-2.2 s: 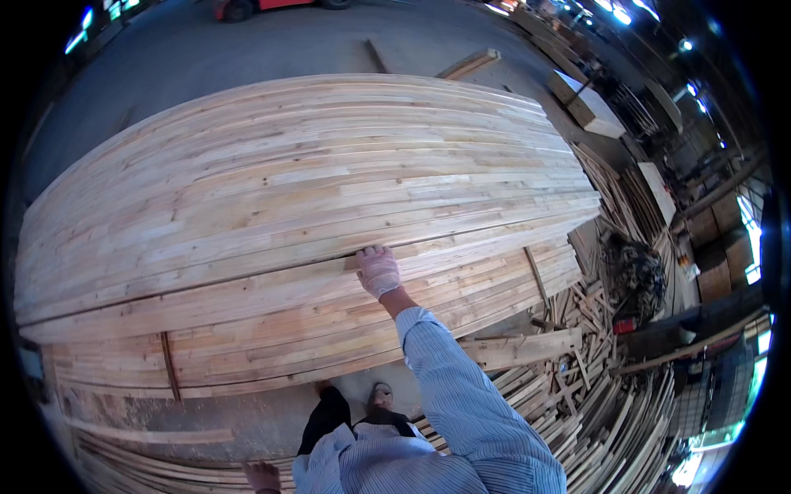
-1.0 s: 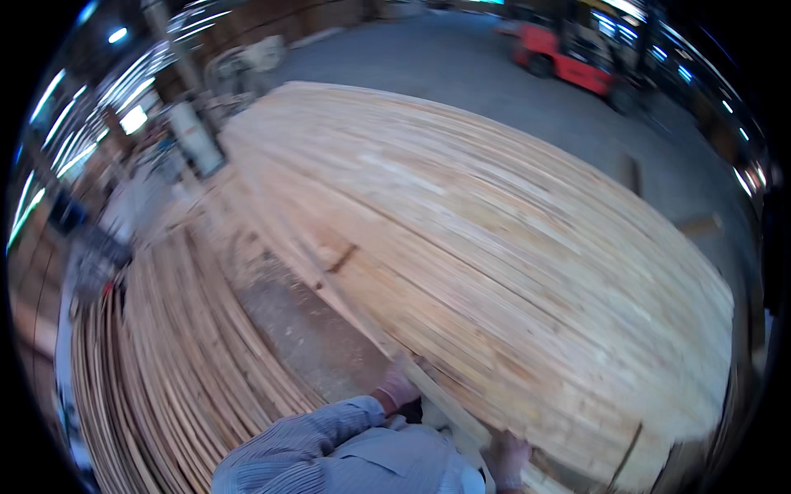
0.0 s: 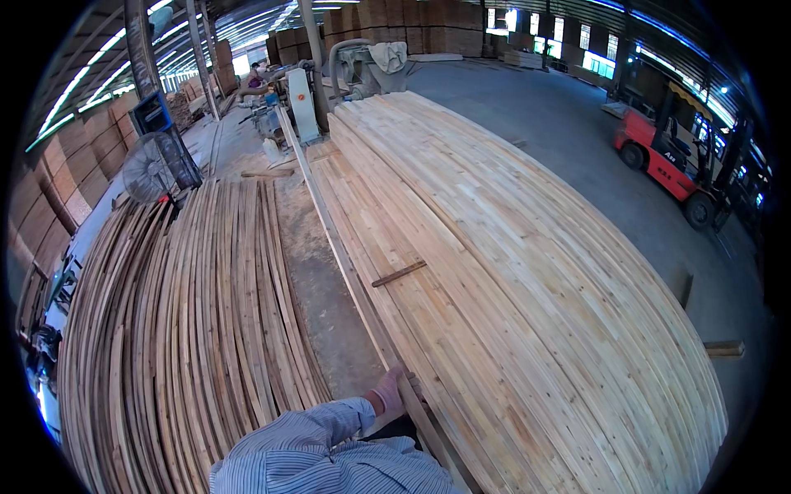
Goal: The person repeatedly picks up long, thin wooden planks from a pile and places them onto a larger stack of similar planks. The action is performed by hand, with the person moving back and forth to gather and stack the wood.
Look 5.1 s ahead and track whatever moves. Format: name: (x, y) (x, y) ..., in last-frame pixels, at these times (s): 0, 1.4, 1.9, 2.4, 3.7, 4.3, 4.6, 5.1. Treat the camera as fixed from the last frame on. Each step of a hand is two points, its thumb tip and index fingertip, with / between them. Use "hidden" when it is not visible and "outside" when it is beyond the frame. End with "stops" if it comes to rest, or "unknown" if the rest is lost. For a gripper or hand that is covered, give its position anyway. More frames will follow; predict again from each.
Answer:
long thin pale wooden plank: (388, 354) (355, 343) (350, 330) (343, 297) (367, 269) (431, 242) (437, 218) (437, 218)
long thin pale wooden plank: hidden hidden hidden hidden hidden (540, 352) (547, 363) (556, 383)
left hand: (402, 366)/(414, 375) (378, 363)/(404, 372) (370, 362)/(403, 371) (377, 345)/(395, 358) (433, 406)/(439, 415) (354, 327)/(365, 340) (337, 363)/(337, 375) (355, 391)/(359, 391)
right hand: outside (464, 491)/(476, 486) outside outside (448, 436)/(457, 440) (547, 396)/(566, 388) (556, 393)/(567, 387) (561, 391)/(562, 388)

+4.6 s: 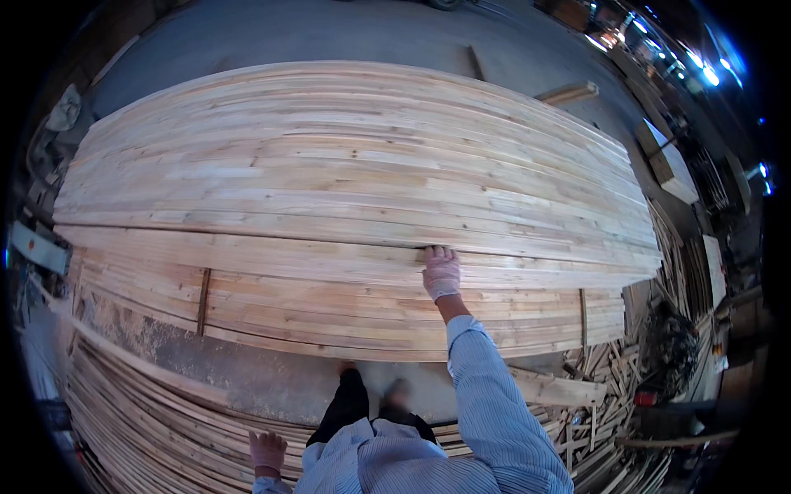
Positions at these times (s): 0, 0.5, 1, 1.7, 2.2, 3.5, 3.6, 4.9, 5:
long thin pale wooden plank: (389, 251) (417, 259) (394, 351) (444, 388) (299, 383) (236, 390) (231, 387) (209, 382) (207, 373)
left hand: (259, 432)/(271, 439) (293, 434)/(295, 429) (292, 346)/(314, 342) (308, 353)/(313, 358) (326, 381)/(341, 379) (266, 398)/(284, 385) (283, 400)/(298, 389) (275, 397)/(283, 394) (270, 389)/(277, 386)
right hand: (426, 266)/(431, 252) (429, 264)/(428, 259) (420, 360)/(420, 355) (515, 402)/(518, 395) (510, 406)/(517, 394) (464, 402)/(468, 386) (455, 403)/(459, 387) (541, 391)/(544, 382) (533, 393)/(537, 385)

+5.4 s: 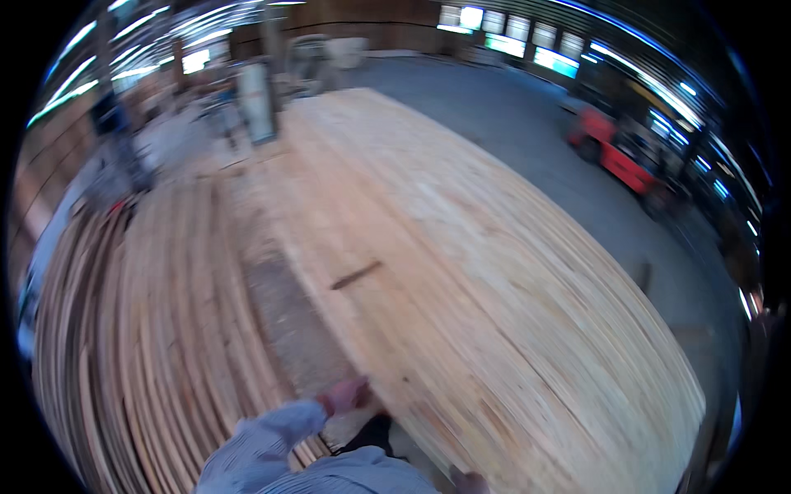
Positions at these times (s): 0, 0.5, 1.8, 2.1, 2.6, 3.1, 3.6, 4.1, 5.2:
long thin pale wooden plank: (315, 303) (310, 295) (266, 167) (266, 167) (266, 167) (266, 167) hidden hidden hidden
long thin pale wooden plank: hidden (495, 336) (488, 312) (418, 334) (382, 359) (360, 355) (329, 348) (327, 341) (303, 328)
left hand: (362, 378)/(369, 382) (360, 379)/(368, 383) (329, 387)/(333, 393) (373, 389)/(380, 390) (404, 389)/(408, 392) (386, 387)/(390, 390) (340, 349)/(347, 355) (396, 417)/(410, 422) (373, 405)/(384, 409)
right hand: (452, 470)/(459, 479) (433, 426)/(442, 421) (529, 367)/(536, 362) (480, 423)/(486, 430) (452, 484)/(462, 480) (456, 487)/(467, 482) (456, 488)/(467, 482) (411, 449)/(426, 443) outside/(476, 490)

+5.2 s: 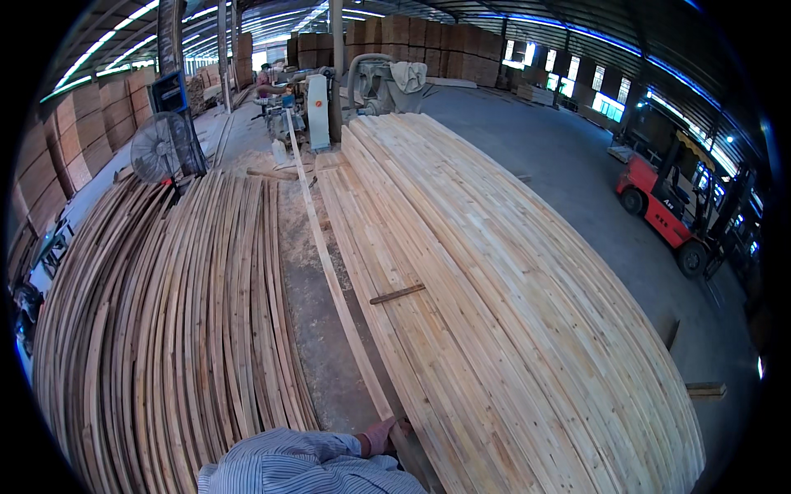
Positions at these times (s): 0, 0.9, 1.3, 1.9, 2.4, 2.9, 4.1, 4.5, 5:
long thin pale wooden plank: (350, 331) (357, 296) (364, 294) (352, 273) (352, 253) (352, 253) (352, 253) (352, 253) hidden
long thin pale wooden plank: hidden hidden hidden (530, 371) (544, 386) (543, 411) (467, 489) (401, 381) (368, 360)
left hand: (396, 418)/(405, 424) (392, 362)/(400, 369) (419, 435)/(423, 445) (375, 366)/(385, 373) (357, 376)/(352, 384) (382, 382)/(374, 391) (425, 376)/(442, 389) (403, 392)/(423, 404) (369, 368)/(386, 376)
right hand: outside outside (452, 473)/(456, 481) (531, 414)/(549, 406) (557, 404)/(559, 401) (543, 414)/(542, 416) outside outside outside

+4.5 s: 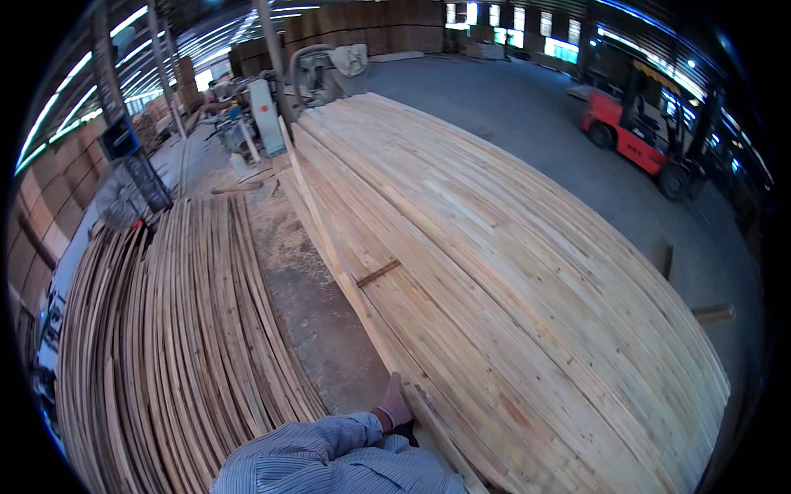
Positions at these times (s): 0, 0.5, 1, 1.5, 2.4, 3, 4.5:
long thin pale wooden plank: (389, 361) (349, 347) (345, 325) (336, 322) (337, 307) (331, 289) (264, 153)
left hand: (394, 371)/(417, 380) (356, 354)/(374, 359) (372, 351)/(387, 355) (414, 406)/(422, 412) (400, 389)/(407, 394) (397, 374)/(406, 382) (328, 378)/(328, 388)
right hand: outside outside outside/(496, 493) (439, 447)/(445, 439) outside (491, 474)/(498, 484) (533, 365)/(543, 358)

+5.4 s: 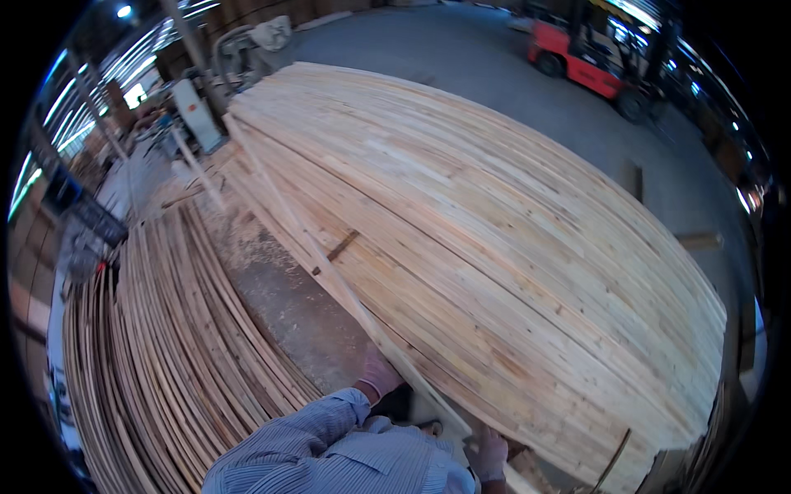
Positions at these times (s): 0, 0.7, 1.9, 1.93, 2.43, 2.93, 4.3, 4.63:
long thin pale wooden plank: (389, 350) (356, 343) (374, 365) (380, 372) (413, 392) (357, 376) (292, 292) (306, 300)
left hand: (383, 341)/(403, 346) (347, 347)/(379, 352) (377, 365)/(386, 353) (379, 367)/(382, 354) (344, 341)/(361, 337) (354, 370)/(353, 366) (422, 396)/(432, 400) (366, 343)/(377, 346)
right hand: (467, 445)/(483, 431) (508, 483)/(514, 476) (429, 440)/(436, 422) (434, 443)/(441, 427) (485, 481)/(503, 472) (524, 469)/(536, 459) (438, 416)/(451, 408) (448, 390)/(461, 378)

